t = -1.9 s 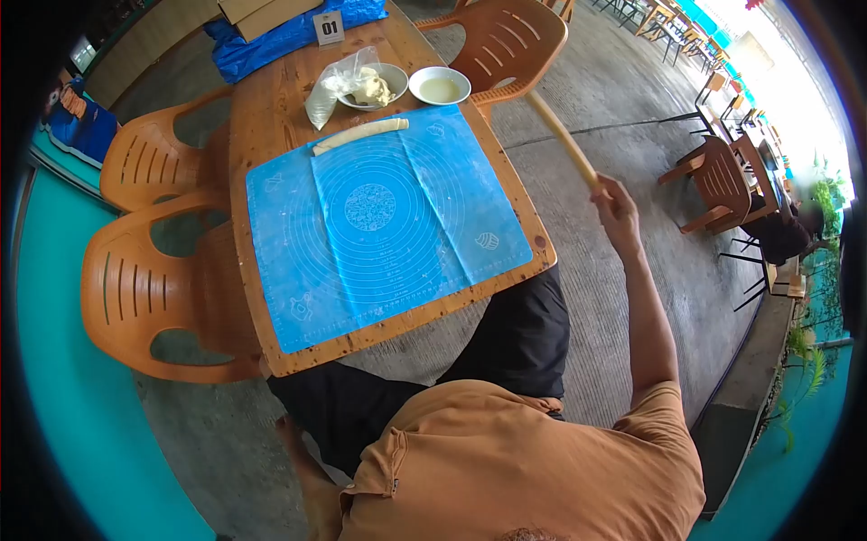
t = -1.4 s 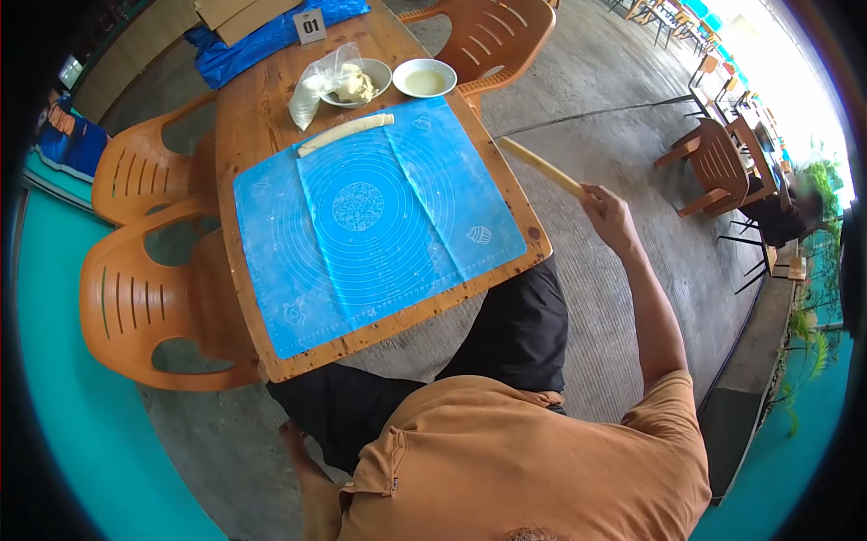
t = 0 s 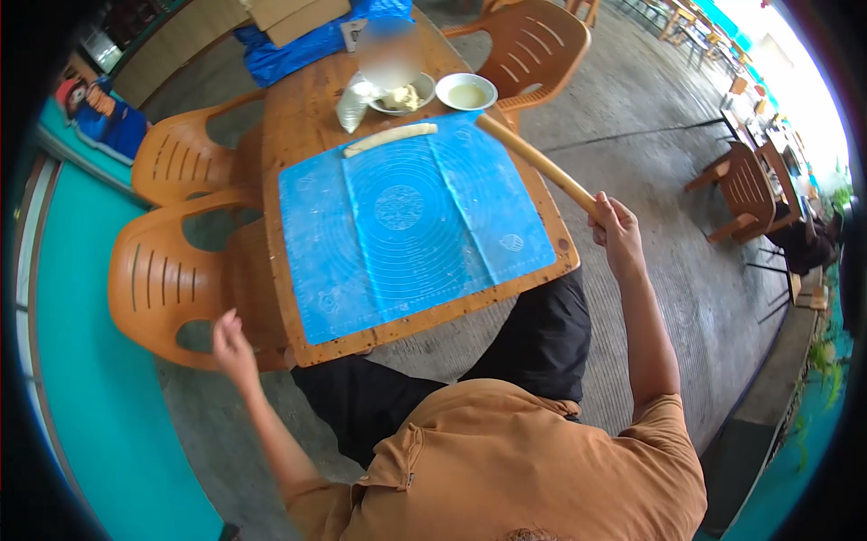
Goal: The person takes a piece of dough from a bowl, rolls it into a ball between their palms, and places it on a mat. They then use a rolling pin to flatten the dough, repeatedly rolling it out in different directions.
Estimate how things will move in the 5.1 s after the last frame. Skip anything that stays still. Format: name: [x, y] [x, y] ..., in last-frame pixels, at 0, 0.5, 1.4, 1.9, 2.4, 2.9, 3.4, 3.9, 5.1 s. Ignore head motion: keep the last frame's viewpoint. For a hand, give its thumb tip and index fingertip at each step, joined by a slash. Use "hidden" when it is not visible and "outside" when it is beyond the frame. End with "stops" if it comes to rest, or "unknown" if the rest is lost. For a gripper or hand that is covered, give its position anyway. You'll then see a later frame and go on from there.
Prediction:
wooden rolling pin: [546, 166] [411, 246] [339, 167] [358, 128] [379, 125] stops
left hand: [228, 317]/[232, 309] [361, 267]/[340, 234] [324, 214]/[298, 226] [315, 146]/[307, 142] [336, 141]/[330, 134] [343, 138]/[337, 129] [343, 142]/[336, 127] [347, 119]/[341, 110] [227, 288]/[236, 294]
right hand: [603, 191]/[589, 205] [479, 229]/[478, 224] [620, 178]/[620, 175] [619, 249]/[624, 248] [625, 251]/[628, 252] [615, 249]/[617, 249] [610, 250]/[610, 252] [600, 263]/[609, 255] [553, 114]/[566, 109]

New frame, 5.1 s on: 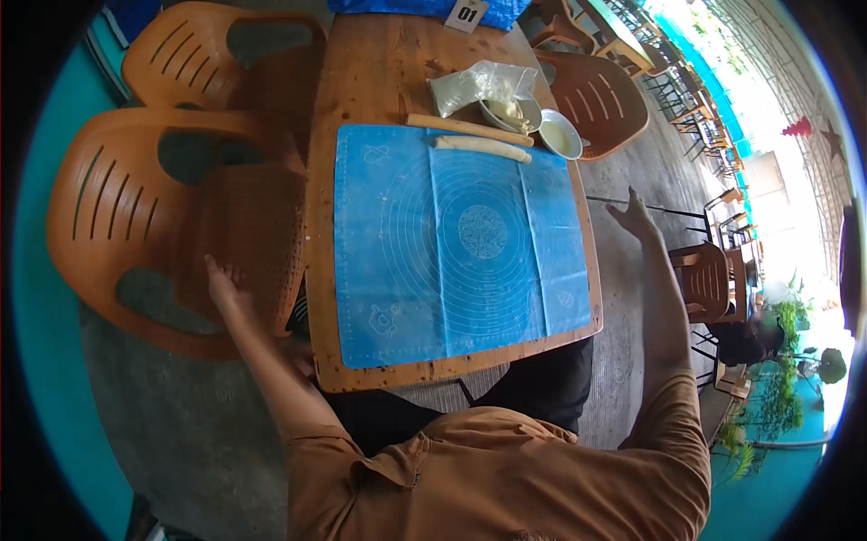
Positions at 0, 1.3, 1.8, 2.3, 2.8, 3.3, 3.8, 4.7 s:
left hand: [210, 249]/[222, 260] [239, 207]/[250, 212] [239, 206]/[250, 213] [238, 207]/[248, 212] [241, 207]/[249, 212] [241, 205]/[249, 211] [239, 205]/[249, 210] [243, 202]/[256, 209]
right hand: [618, 190]/[628, 190] [486, 114]/[501, 98] [503, 121]/[521, 118] [533, 104]/[539, 111] [568, 144]/[549, 131] [576, 138]/[561, 122] [541, 235]/[531, 225] [491, 271]/[502, 238]

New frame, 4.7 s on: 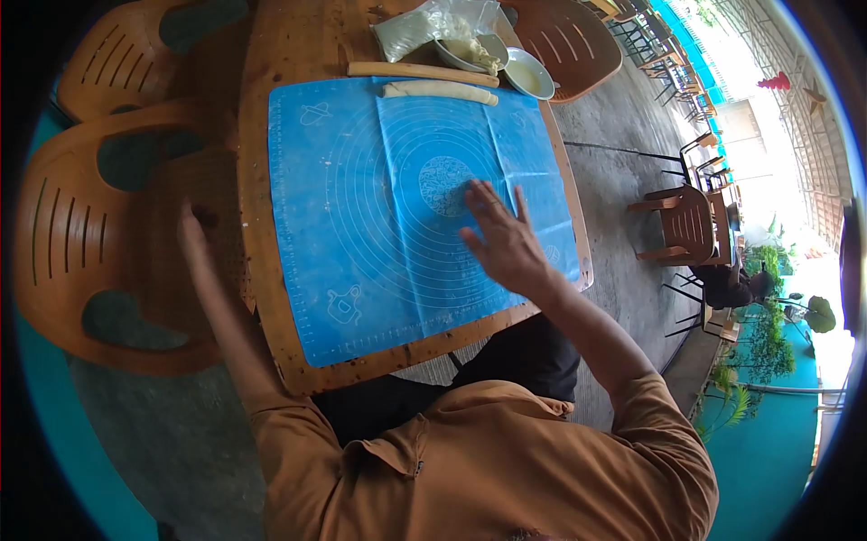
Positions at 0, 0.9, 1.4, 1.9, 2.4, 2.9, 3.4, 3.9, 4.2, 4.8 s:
left hand: [185, 196]/[200, 201] [183, 195]/[195, 200] [185, 192]/[197, 196] [239, 164]/[224, 151] [280, 184]/[237, 150] [301, 178]/[286, 164] [318, 187]/[302, 180] [324, 185]/[309, 174] [317, 188]/[308, 173] [316, 190]/[308, 174]
right hand: [463, 231]/[472, 191] [476, 272]/[476, 241] [457, 328]/[441, 297] [440, 261]/[430, 226] [460, 192]/[464, 167] [490, 224]/[489, 196] [545, 99]/[544, 89] [525, 68]/[521, 69] [532, 92]/[527, 89] [434, 209]/[431, 187]

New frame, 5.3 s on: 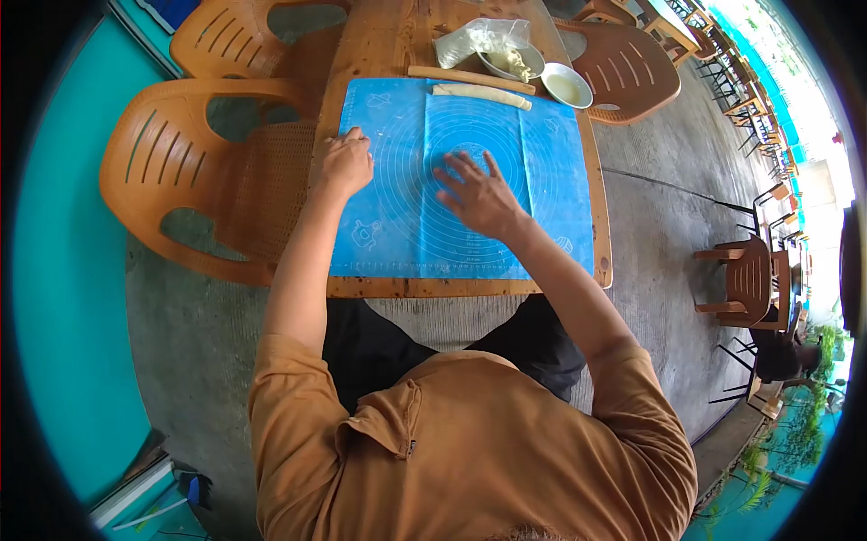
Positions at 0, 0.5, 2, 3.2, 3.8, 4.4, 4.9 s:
right hand: [442, 189]/[440, 167] [484, 189]/[496, 166] [449, 195]/[455, 177] [460, 237]/[460, 217] [484, 244]/[485, 227] [563, 85]/[568, 85] [573, 91]/[575, 87]

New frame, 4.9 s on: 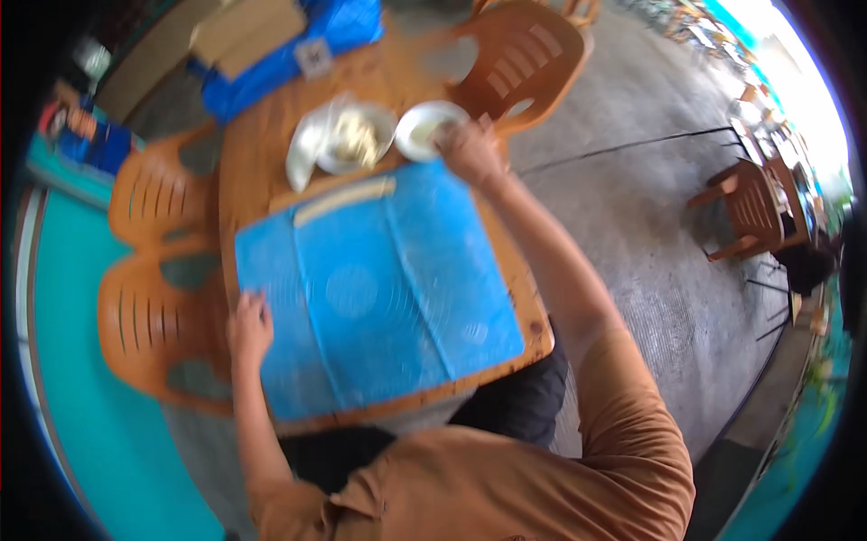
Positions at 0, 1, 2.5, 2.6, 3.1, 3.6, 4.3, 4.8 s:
right hand: [436, 137]/[442, 128] [378, 384]/[388, 352] [309, 320]/[315, 289] [301, 336]/[301, 307] [316, 279]/[326, 253] [336, 309]/[339, 280] [358, 357]/[363, 323] [394, 340]/[396, 308]

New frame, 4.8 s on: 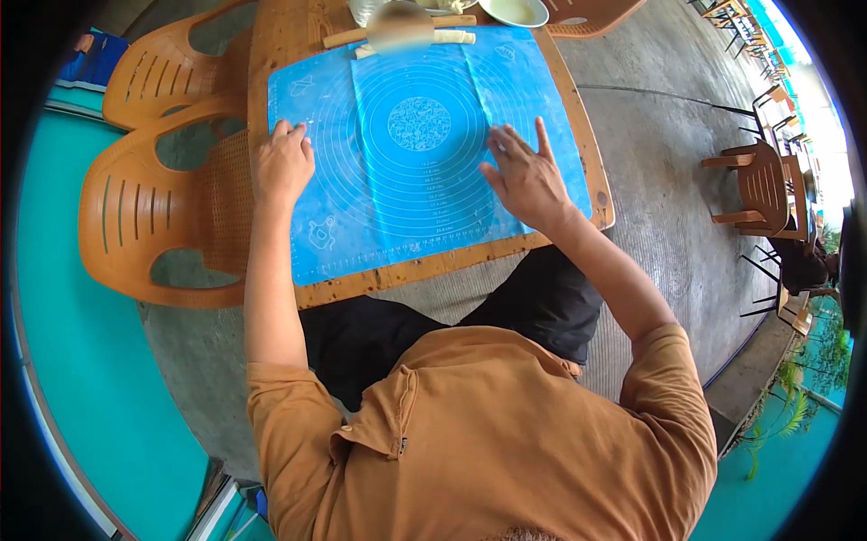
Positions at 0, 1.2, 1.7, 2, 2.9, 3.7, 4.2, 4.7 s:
left hand: [304, 137]/[302, 124] [300, 134]/[298, 122] [299, 134]/[300, 122] [298, 137]/[299, 125] [298, 137]/[299, 125] [298, 135]/[302, 122] [298, 137]/[301, 124] [390, 210]/[388, 188]
right hand: [474, 177]/[476, 145] [500, 2]/[499, 4] [446, 43]/[442, 32] [356, 182]/[348, 165] [351, 184]/[357, 161] [349, 158]/[356, 132] [386, 237]/[381, 205] [463, 194]/[472, 170]

